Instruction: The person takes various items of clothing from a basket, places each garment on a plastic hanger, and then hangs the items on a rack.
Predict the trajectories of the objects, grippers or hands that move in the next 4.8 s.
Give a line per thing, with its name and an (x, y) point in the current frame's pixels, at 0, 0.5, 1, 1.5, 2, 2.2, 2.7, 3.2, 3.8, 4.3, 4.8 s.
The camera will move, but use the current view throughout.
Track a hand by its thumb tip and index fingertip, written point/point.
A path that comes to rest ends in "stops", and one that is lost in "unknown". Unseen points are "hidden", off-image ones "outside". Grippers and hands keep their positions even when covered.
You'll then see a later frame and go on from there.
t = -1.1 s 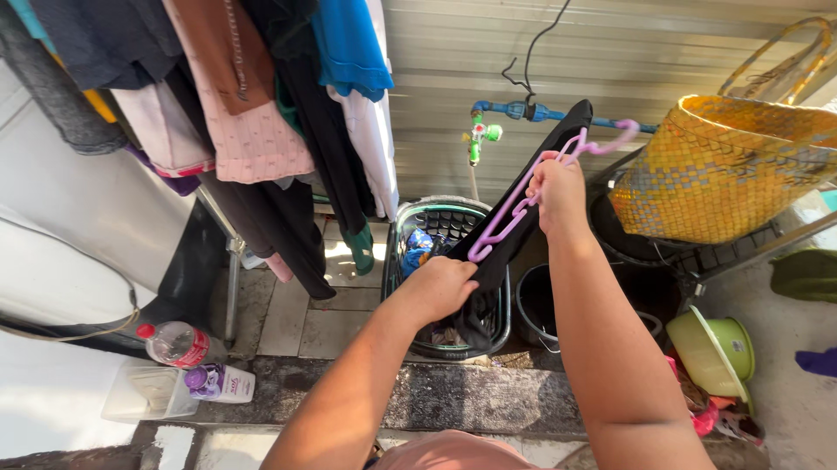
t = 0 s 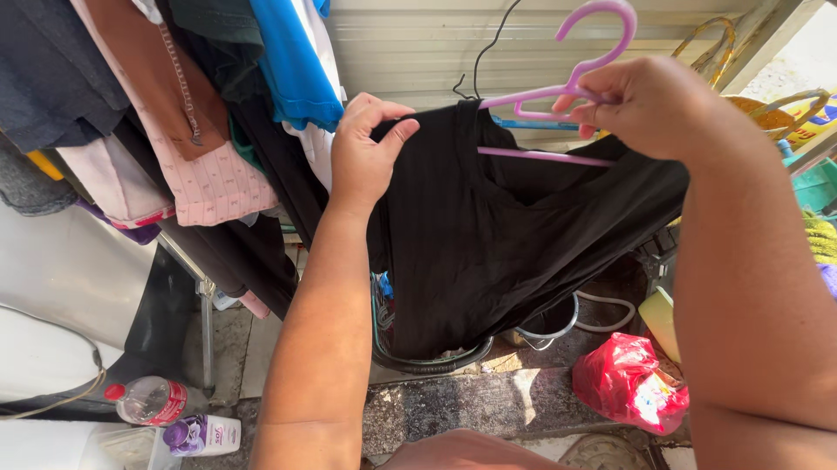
black T-shirt: (490, 235) (501, 244) (506, 242) (492, 209) (495, 225) (503, 225) (436, 18) (356, 12) (334, 174) stops
pink plastic hanger: (569, 115) (551, 138) (554, 118) (510, 43) (497, 71) (505, 69) outside hidden hidden hidden hidden
left hand: (414, 124)/(404, 118) (388, 115)/(375, 118) (434, 124)/(428, 110) (395, 31)/(385, 41) (395, 63)/(388, 69) (407, 56)/(400, 54) (360, 28)/outside (324, 75)/(325, 59) (411, 273)/(409, 278) (389, 310)/(392, 312) (381, 303)/(387, 305)
right hand: (576, 111)/(566, 109) (593, 141)/(580, 133) (584, 119)/(571, 115) (673, 82)/(674, 63) (638, 125)/(636, 101) (634, 130)/(637, 103) outside outside (447, 229)/(446, 232) (407, 332)/(412, 326) (410, 335)/(407, 322)

